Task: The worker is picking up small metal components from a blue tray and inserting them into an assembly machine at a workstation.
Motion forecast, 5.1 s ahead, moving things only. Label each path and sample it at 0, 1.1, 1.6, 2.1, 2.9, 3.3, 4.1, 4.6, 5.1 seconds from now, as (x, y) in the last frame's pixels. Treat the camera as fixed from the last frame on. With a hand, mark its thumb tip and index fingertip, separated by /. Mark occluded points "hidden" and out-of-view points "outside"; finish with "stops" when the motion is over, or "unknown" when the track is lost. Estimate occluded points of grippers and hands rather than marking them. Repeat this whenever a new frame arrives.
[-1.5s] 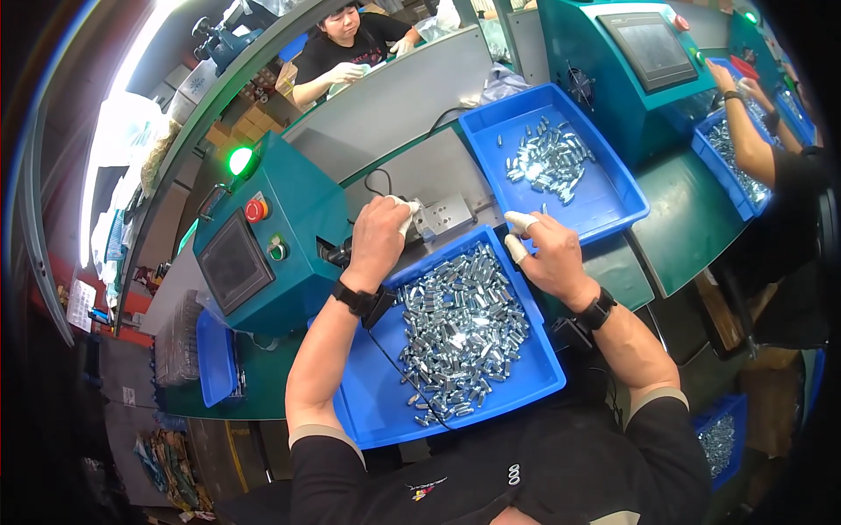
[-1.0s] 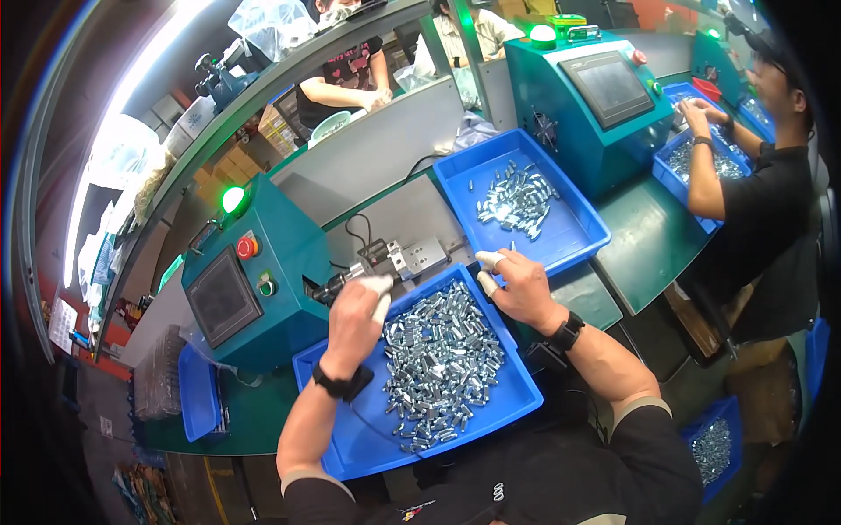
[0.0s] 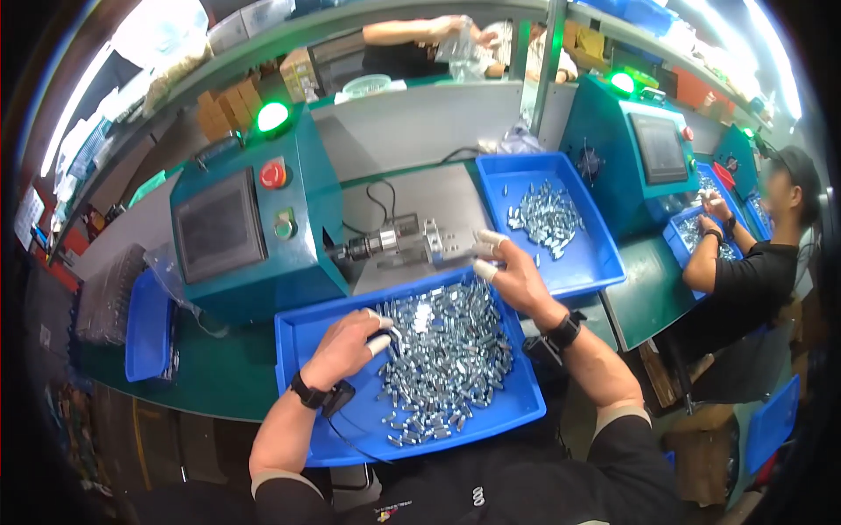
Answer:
small silver metal component: hidden hidden hidden hidden hidden hidden (387, 328) (365, 328) (369, 330)
sliding metal fixture block: (447, 243) (418, 246) (418, 246) (429, 243) (430, 236) (431, 234) (446, 243) stops
left hand: (386, 343)/(389, 326) (389, 344)/(389, 324) (389, 345)/(390, 325) (387, 345)/(390, 326) (385, 343)/(388, 325) (387, 341)/(390, 323) (391, 339)/(390, 327) (364, 335)/(364, 324) (371, 338)/(370, 327)
right hand: (475, 266)/(480, 233) (425, 264)/(422, 230) (429, 262)/(422, 235) (431, 252)/(428, 228) (426, 234)/(429, 209) (420, 229)/(430, 202) (517, 266)/(520, 244) stops

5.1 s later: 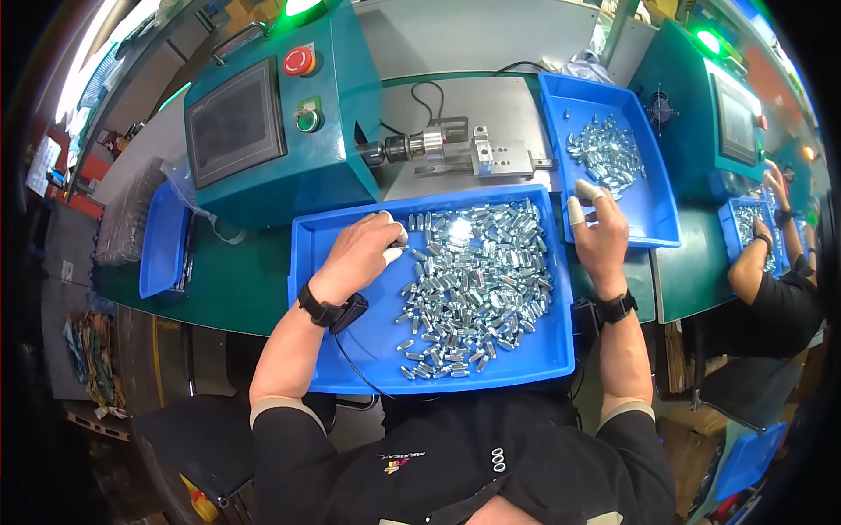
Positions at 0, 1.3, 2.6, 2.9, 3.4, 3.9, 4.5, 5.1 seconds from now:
small silver metal component: (398, 243) (470, 142) hidden hidden hidden hidden hidden hidden
sliding metal fixture block: (498, 156) (498, 156) (466, 152) (464, 156) (465, 155) (492, 152) hidden hidden
left hand: (399, 252)/(400, 239) (465, 141)/(471, 133) (402, 240)/(402, 226) (401, 242)/(401, 226) (402, 240)/(404, 225) (404, 242)/(408, 217) (403, 242)/(399, 229) (393, 243)/(394, 227)
right hand: (574, 200)/(578, 181) (565, 202)/(571, 187) (478, 180)/(475, 137) (477, 181)/(472, 140) (476, 178)/(472, 140) (492, 150)/(498, 121) (466, 136)/(477, 122) (456, 138)/(465, 124)

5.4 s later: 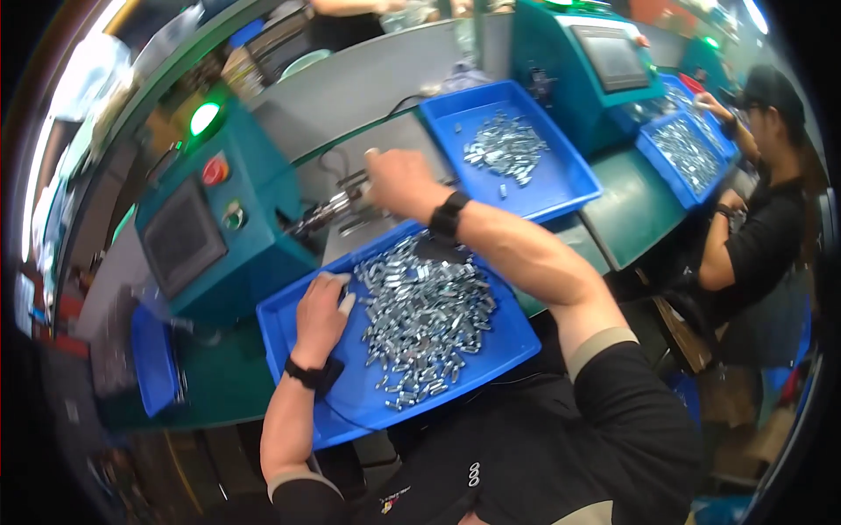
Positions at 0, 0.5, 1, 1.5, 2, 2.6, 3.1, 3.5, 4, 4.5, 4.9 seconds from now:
small silver metal component: hidden hidden (345, 289) (366, 196) (373, 189) (373, 189) (374, 191) hidden hidden hidden hidden
sliding metal fixture block: hidden (390, 195) (400, 196) (400, 196) (400, 196) (400, 196) (400, 196) (391, 196) (372, 206) stops
left hand: (351, 297)/(347, 282) (349, 301)/(346, 282) (345, 297)/(343, 285) (361, 207)/(363, 197) (365, 193)/(369, 184) (364, 194)/(375, 186) (364, 197)/(373, 186) (351, 268)/(351, 250) (344, 301)/(343, 288) stops
right hand: (371, 184)/(379, 170) (379, 177)/(381, 152) (500, 147)/(507, 120) (475, 193)/(477, 169) (473, 197)/(473, 177) (472, 198)/(472, 180) (463, 197)/(463, 180) (402, 216)/(396, 176) (387, 222)/(372, 188) stops

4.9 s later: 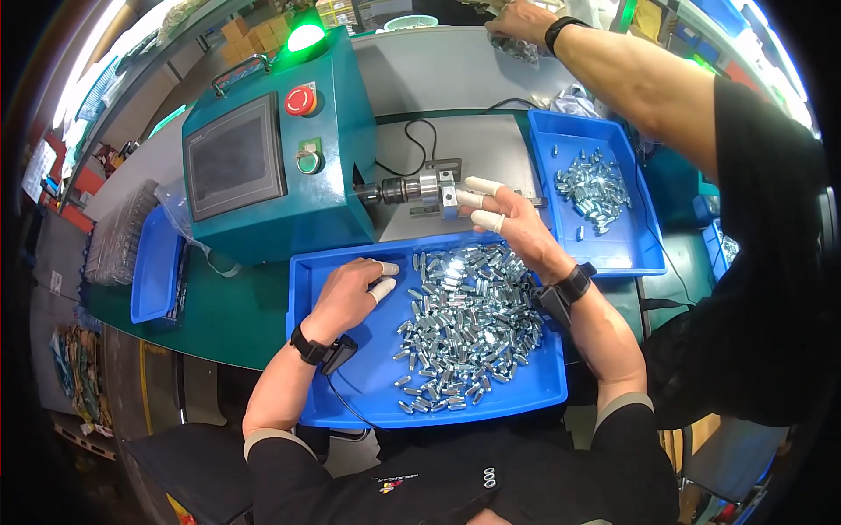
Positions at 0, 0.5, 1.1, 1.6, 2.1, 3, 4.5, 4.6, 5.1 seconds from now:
sliding metal fixture block: (457, 194) (481, 192) (487, 193) stops
left hand: (393, 284)/(394, 271) (391, 284)/(394, 270) (396, 288)/(399, 274) (396, 289)/(398, 274) (393, 289)/(397, 275) (385, 293)/(391, 279) (393, 291)/(399, 273) (398, 293)/(403, 274) (407, 299)/(410, 285)
right hand: (473, 216)/(467, 181) (468, 184)/(488, 151) (477, 172)/(489, 133) (557, 199)/(576, 170) (554, 218)/(566, 197) stops

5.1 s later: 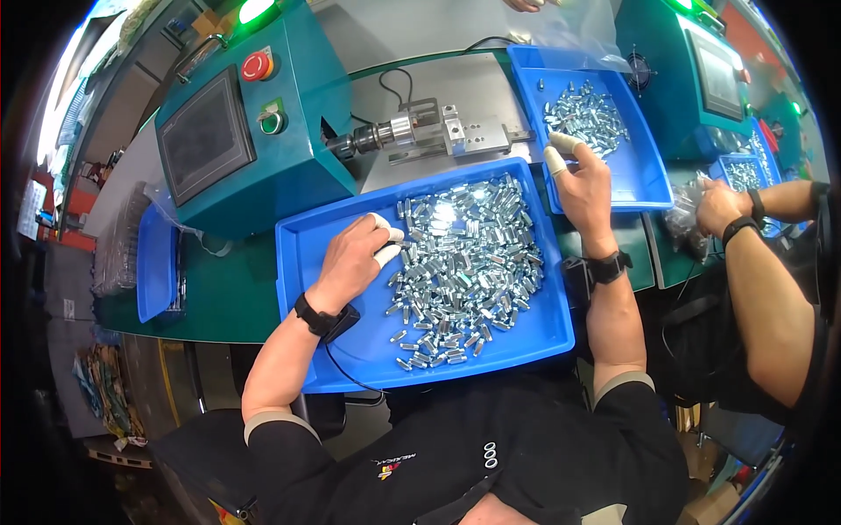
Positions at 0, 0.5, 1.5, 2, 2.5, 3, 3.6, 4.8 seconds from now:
small silver metal component: (398, 243) (408, 200) (442, 118) hidden hidden hidden hidden (452, 114)
sliding metal fixture block: (473, 135) (473, 135) (473, 135) (473, 135) (453, 136) (434, 136) (432, 139) hidden
left hand: (397, 251)/(398, 236) (396, 211)/(397, 197) (427, 122)/(433, 113) (398, 189)/(401, 176) (393, 226)/(392, 213) (397, 232)/(399, 212) (396, 235)/(401, 214) (400, 227)/(395, 218)
right hand: (549, 150)/(553, 135) (545, 152)/(549, 135) (540, 153)/(545, 136) (513, 158)/(517, 127) (461, 158)/(456, 115) (448, 161)/(439, 120) (452, 153)/(446, 122) (451, 120)/(459, 86)

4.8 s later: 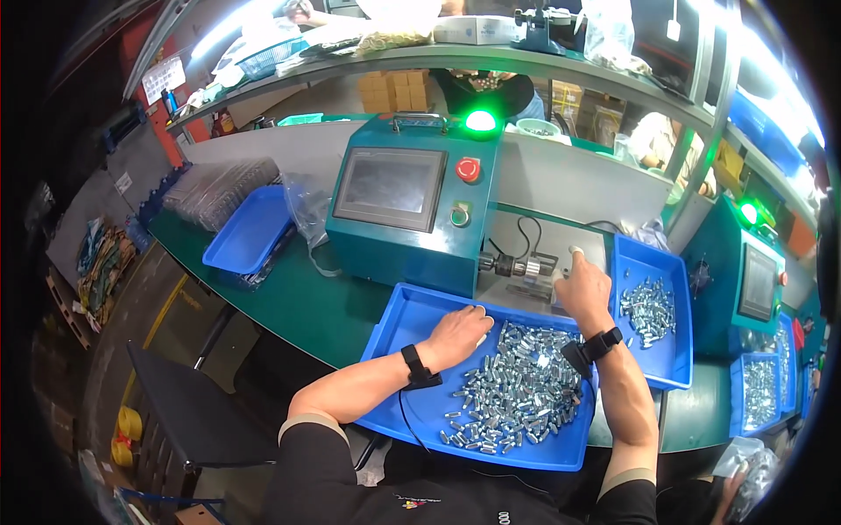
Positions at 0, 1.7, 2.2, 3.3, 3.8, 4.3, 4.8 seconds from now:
sliding metal fixture block: hidden (572, 294) (572, 294) (545, 285) (544, 284) (555, 285) (563, 289)
left hand: (483, 337)/(484, 329) (550, 273)/(559, 267) (544, 282)/(556, 276) (477, 340)/(483, 330) (479, 339)/(485, 329) (466, 274)/(473, 242) (456, 259)/(459, 226)
right hand: (558, 276)/(573, 253) (630, 328)/(639, 317) (627, 327)/(634, 316) (551, 309)/(553, 277) (548, 310)/(551, 277) (559, 303)/(561, 280) (564, 301)/(569, 280)

